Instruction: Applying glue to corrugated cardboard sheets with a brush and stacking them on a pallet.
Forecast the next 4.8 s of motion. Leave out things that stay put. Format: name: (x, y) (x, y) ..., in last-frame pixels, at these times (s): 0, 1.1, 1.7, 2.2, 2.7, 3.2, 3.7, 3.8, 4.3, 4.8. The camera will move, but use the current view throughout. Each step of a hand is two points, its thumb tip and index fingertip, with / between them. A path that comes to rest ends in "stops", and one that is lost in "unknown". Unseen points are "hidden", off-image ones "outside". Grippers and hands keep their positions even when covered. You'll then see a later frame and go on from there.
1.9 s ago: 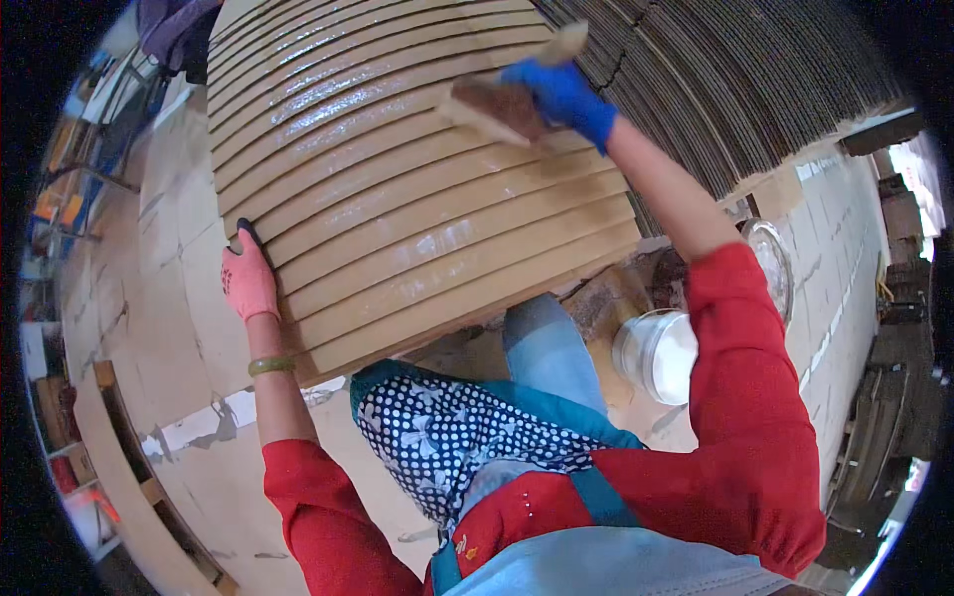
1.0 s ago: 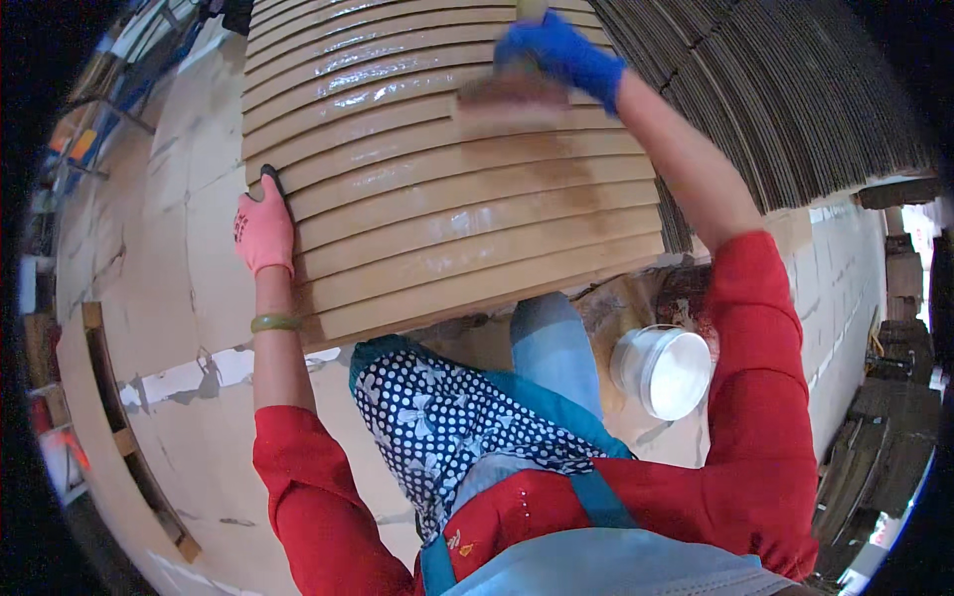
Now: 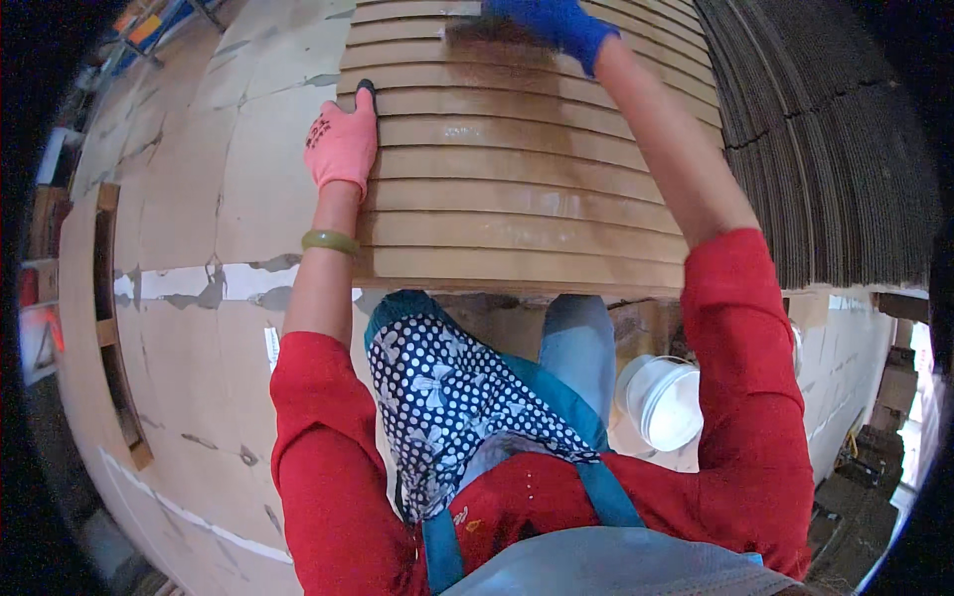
wide wooden glue brush: (492, 25) (485, 84) (648, 43) (654, 228) (647, 72) (639, 119) (556, 178) (552, 228) (680, 382) (624, 329)
left hand: (362, 92)/(333, 118) (366, 86)/(336, 111) (360, 90)/(327, 114) (348, 94)/(317, 116) (359, 91)/(326, 115) (351, 94)/(317, 120) (349, 88)/(318, 111) (349, 86)/(318, 107) (328, 140)/(316, 156) (318, 149)/(299, 168)
right hand: (483, 8)/(497, 7) (482, 106)/(492, 104) (687, 33)/(668, 40) (655, 211)/(649, 212) (668, 46)/(664, 53) (640, 109)/(635, 110) (565, 161)/(574, 164) (568, 215)/(577, 219) (673, 378)/(677, 372) (631, 330)/(630, 325)

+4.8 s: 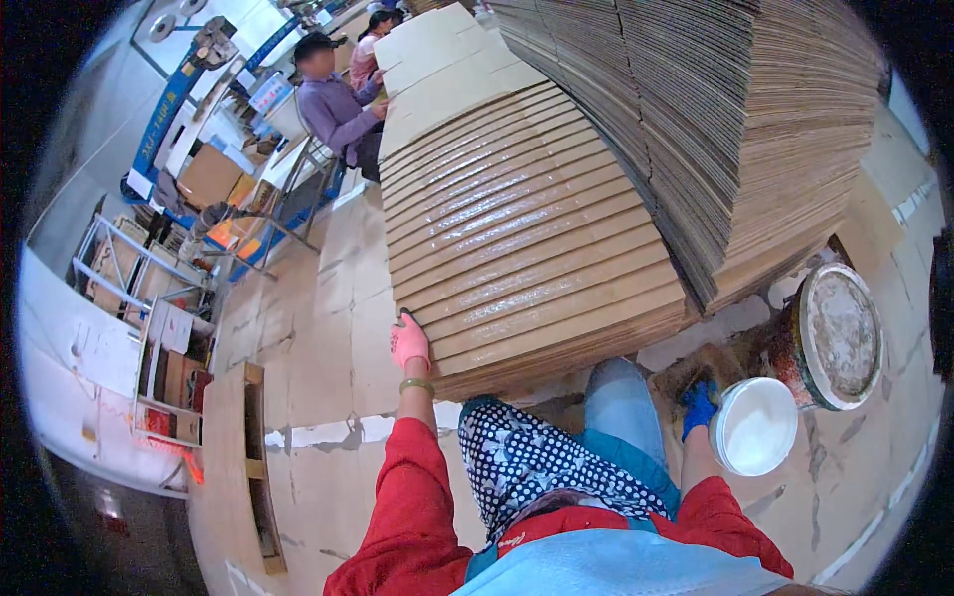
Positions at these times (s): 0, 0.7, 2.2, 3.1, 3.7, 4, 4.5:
right hand: (702, 379)/(704, 376) (684, 251)/(691, 240) (670, 236)/(677, 244) stops

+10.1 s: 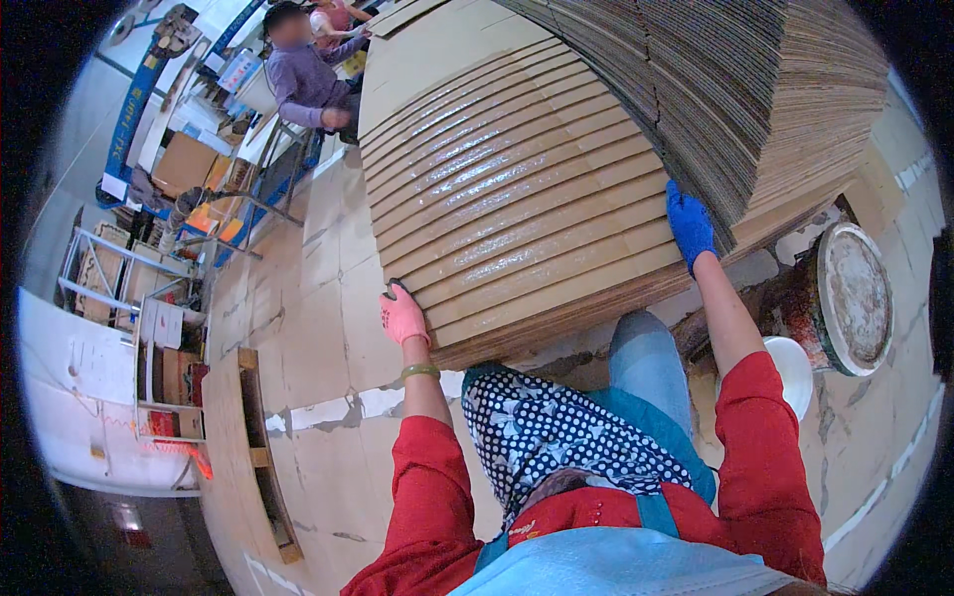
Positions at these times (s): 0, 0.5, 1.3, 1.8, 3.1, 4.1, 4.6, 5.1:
fanned batch of corrugated cardboard sheets: (504, 182) (506, 195) (526, 230) (525, 239) (523, 229) (533, 235) (521, 250) (513, 247)
right hand: (672, 188)/(677, 190) (674, 200)/(680, 185) (689, 202)/(698, 211) (683, 198)/(690, 211) (693, 206)/(694, 201) (681, 183)/(693, 194) (662, 184)/(676, 196) (666, 221)/(687, 229)

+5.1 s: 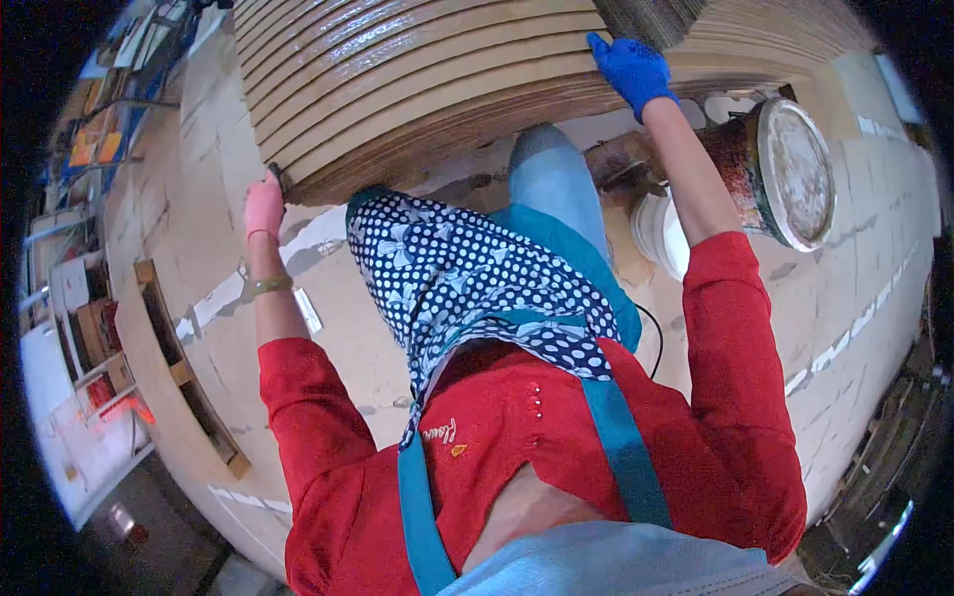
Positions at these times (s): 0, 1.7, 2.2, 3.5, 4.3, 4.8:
fanned batch of corrugated cardboard sheets: (410, 52) (424, 55) (438, 58) (429, 54) (417, 5) (416, 14)
left hand: (278, 166)/(278, 192) (277, 155)/(283, 166) (285, 167)/(293, 183) (277, 152)/(274, 162) (286, 127)/(283, 147) (280, 144)/(305, 144)
right hand: (598, 39)/(621, 55) (617, 31)/(626, 48) (623, 58)/(637, 64) (619, 32)/(629, 48) (601, 29)/(611, 42) (599, 32)/(607, 43)

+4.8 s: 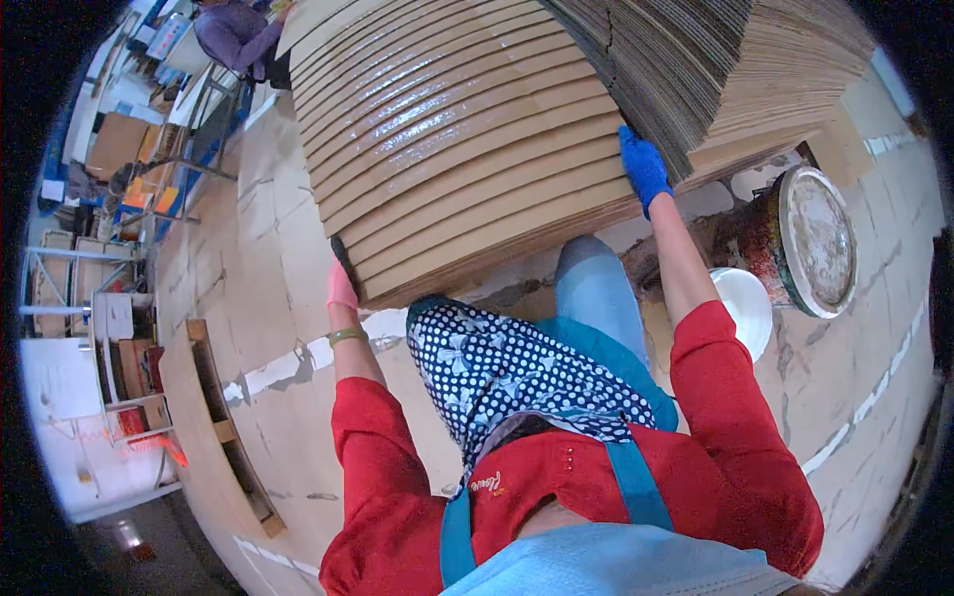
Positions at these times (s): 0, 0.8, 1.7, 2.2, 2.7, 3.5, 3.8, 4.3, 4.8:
fanned batch of corrugated cardboard sheets: (450, 122) (466, 142) (461, 177) (461, 180) (485, 182) (466, 179) (452, 169) stops
left hand: (331, 249)/(356, 249) (328, 283)/(330, 279) (326, 270)/(329, 276) (333, 267)/(339, 274) (329, 252)/(328, 262) (333, 235)/(347, 238) (334, 248)/(341, 242) (328, 247)/(324, 250) (337, 227)/(330, 245)
right hand: (620, 130)/(628, 137) (645, 137)/(656, 152) (640, 133)/(644, 150) (646, 135)/(648, 147) (655, 132)/(663, 138) (623, 131)/(630, 135) (628, 129)/(635, 135) (639, 136)/(641, 141) (659, 296)/(656, 292)

